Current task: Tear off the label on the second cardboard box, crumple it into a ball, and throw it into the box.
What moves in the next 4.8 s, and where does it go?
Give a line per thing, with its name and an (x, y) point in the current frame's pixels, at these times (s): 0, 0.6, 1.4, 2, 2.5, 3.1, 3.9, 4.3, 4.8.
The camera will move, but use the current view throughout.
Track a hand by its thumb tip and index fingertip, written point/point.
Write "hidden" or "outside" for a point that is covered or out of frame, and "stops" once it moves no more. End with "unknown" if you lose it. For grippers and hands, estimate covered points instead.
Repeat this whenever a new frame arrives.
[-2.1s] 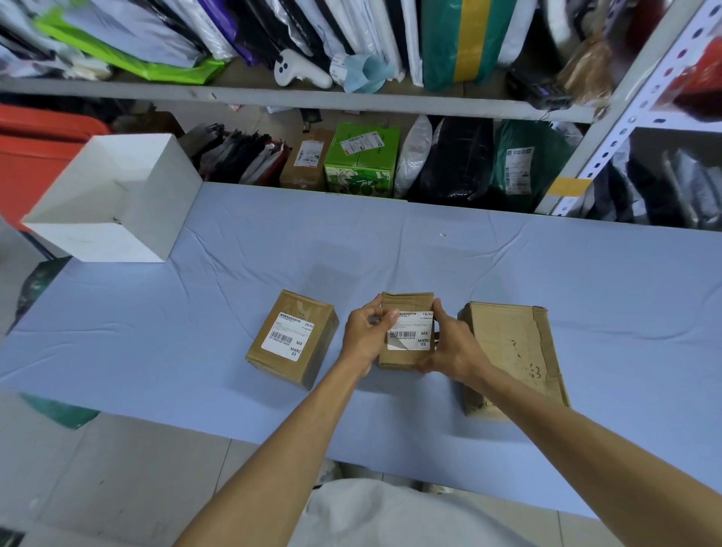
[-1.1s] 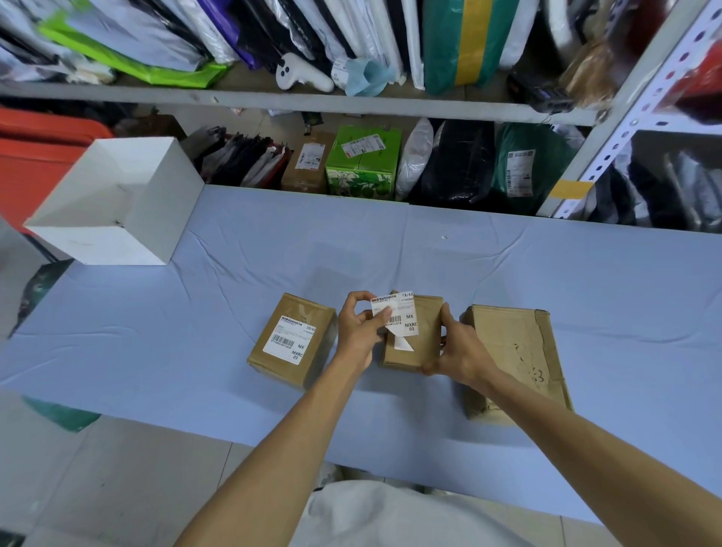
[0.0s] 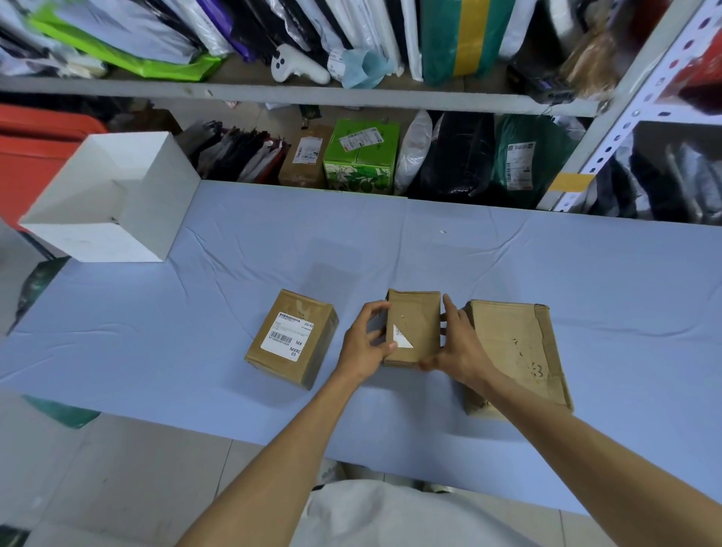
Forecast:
left hand: (394, 347)/(390, 309) (392, 339)/(391, 321) (391, 333)/(393, 316) (390, 333)/(390, 316) (390, 334)/(394, 326) (390, 334)/(390, 317) (391, 338)/(395, 330) (392, 337)/(389, 316) (392, 337)/(391, 321)
right hand: (412, 369)/(446, 294) (413, 359)/(432, 301) (414, 359)/(432, 308) (415, 358)/(433, 308) (415, 359)/(433, 311) (413, 359)/(429, 308) (415, 359)/(429, 306) (415, 359)/(428, 312) (417, 359)/(430, 312)

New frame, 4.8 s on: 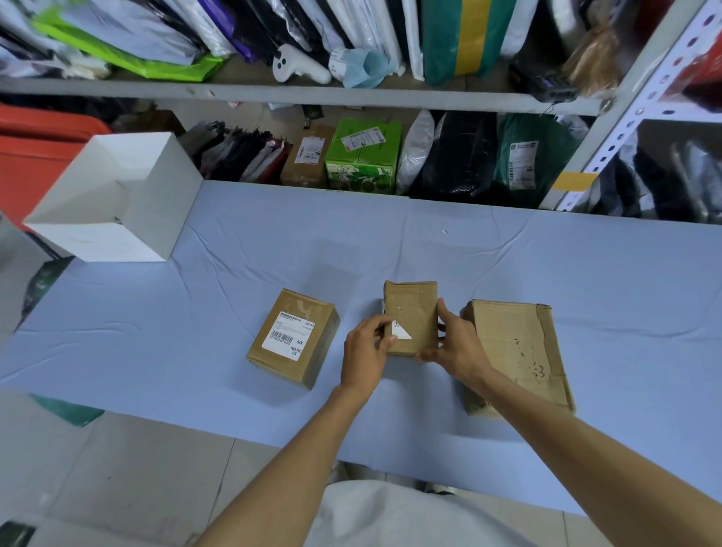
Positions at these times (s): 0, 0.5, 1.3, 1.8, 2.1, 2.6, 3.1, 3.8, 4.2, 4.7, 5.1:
left hand: (393, 336)/(392, 321) (392, 338)/(391, 318) (388, 342)/(393, 328) (394, 336)/(395, 321) (395, 322)/(394, 321) (389, 316)/(387, 319) (391, 325)/(391, 321) stops
right hand: (418, 359)/(432, 312) (416, 360)/(432, 310) (417, 358)/(433, 302) (421, 360)/(436, 313) (420, 360)/(434, 313) (419, 361)/(436, 313) (418, 360)/(434, 309) (419, 361)/(436, 313) (416, 360)/(435, 309) (418, 360)/(437, 303) (416, 360)/(441, 293)

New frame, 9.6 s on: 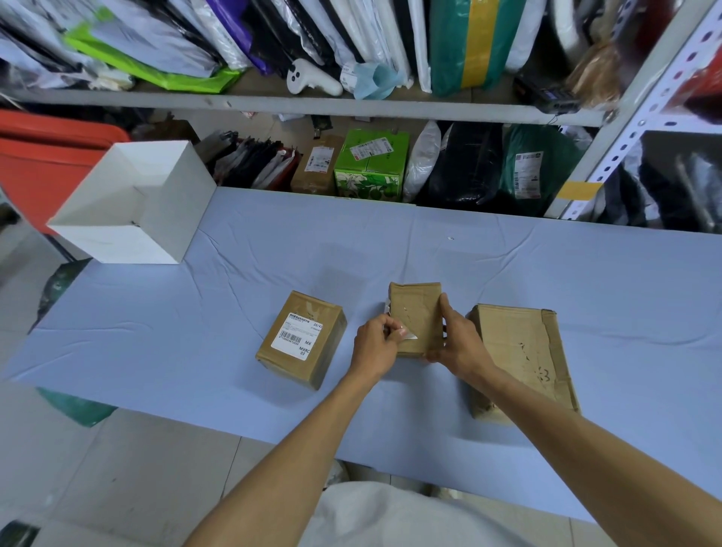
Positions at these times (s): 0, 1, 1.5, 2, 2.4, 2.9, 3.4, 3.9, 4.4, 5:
small brown cardboard box: (415, 320) (414, 322) (414, 322) (409, 327) (420, 320) (415, 322) (414, 325) (419, 337) stops
white barcode shipping label: (406, 334) (405, 337) (405, 337) (385, 323) (395, 314) (376, 303) (378, 298) (383, 306) (383, 305) (377, 300)
left hand: (405, 328)/(403, 330) (401, 326)/(399, 329) (399, 325)/(397, 328) (378, 316)/(377, 318) (383, 317)/(383, 308) (380, 317)/(374, 295) (400, 343)/(374, 285) stops
right hand: (424, 358)/(442, 292) (425, 361)/(439, 294) (427, 360)/(437, 296) (429, 358)/(434, 296) (431, 349)/(452, 292) (429, 347)/(449, 296) (410, 367)/(449, 291) (406, 349)/(441, 303) (399, 351)/(437, 307) (401, 336)/(436, 309)

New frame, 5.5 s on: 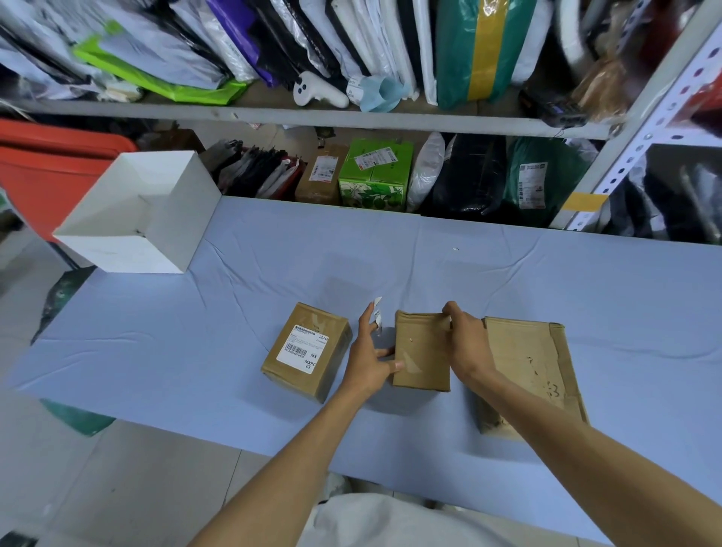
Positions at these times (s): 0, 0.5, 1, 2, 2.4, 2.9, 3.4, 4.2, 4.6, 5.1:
white barcode shipping label: (376, 316) (382, 314) (409, 325) (419, 306) (422, 301) (422, 302) (428, 303) (428, 304) (429, 306) (420, 309)
left hand: (407, 363)/(376, 300) (389, 307)/(376, 299) (406, 309)/(398, 300) (422, 302)/(418, 297) (430, 295)/(432, 295) (430, 308)/(432, 300) (447, 307)/(427, 301) (428, 307)/(429, 298) (433, 305)/(423, 297) (421, 310)/(403, 304)
right hand: (461, 330)/(447, 319) (429, 322)/(428, 292) (414, 309)/(412, 304) (426, 310)/(425, 302) (431, 298)/(434, 300) (432, 295)/(432, 297) (435, 306)/(434, 302) (432, 303)/(432, 297) (436, 302)/(433, 292) (419, 306)/(422, 302)

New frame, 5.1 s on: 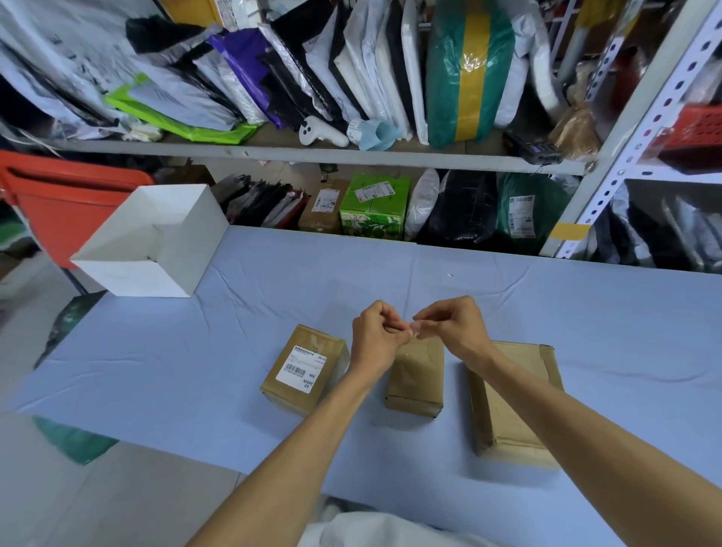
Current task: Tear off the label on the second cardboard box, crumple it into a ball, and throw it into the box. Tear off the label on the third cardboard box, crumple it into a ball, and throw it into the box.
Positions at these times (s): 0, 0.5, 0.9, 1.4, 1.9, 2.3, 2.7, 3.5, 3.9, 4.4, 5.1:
white barcode shipping label: (413, 328) (388, 325) (329, 328) (162, 316) (122, 262) (108, 215) (116, 211) hidden hidden hidden hidden
left hand: (414, 330)/(397, 323) (389, 333)/(384, 325) (329, 336)/(327, 328) (163, 333)/(164, 320) (104, 275)/(117, 270) (75, 234)/(91, 233) (79, 222)/(89, 223) (74, 215)/(85, 217) (87, 214)/(98, 217) (197, 229)/(206, 234) (300, 287)/(306, 294)
right hand: (412, 326)/(415, 322) (391, 328)/(386, 322) (327, 330)/(335, 321) (165, 320)/(166, 313) (127, 265)/(122, 260) (109, 216)/(106, 216) (105, 219)/(112, 216) (104, 217)/(114, 202) (113, 220)/(124, 201) (212, 238)/(228, 215) (344, 302)/(358, 274)

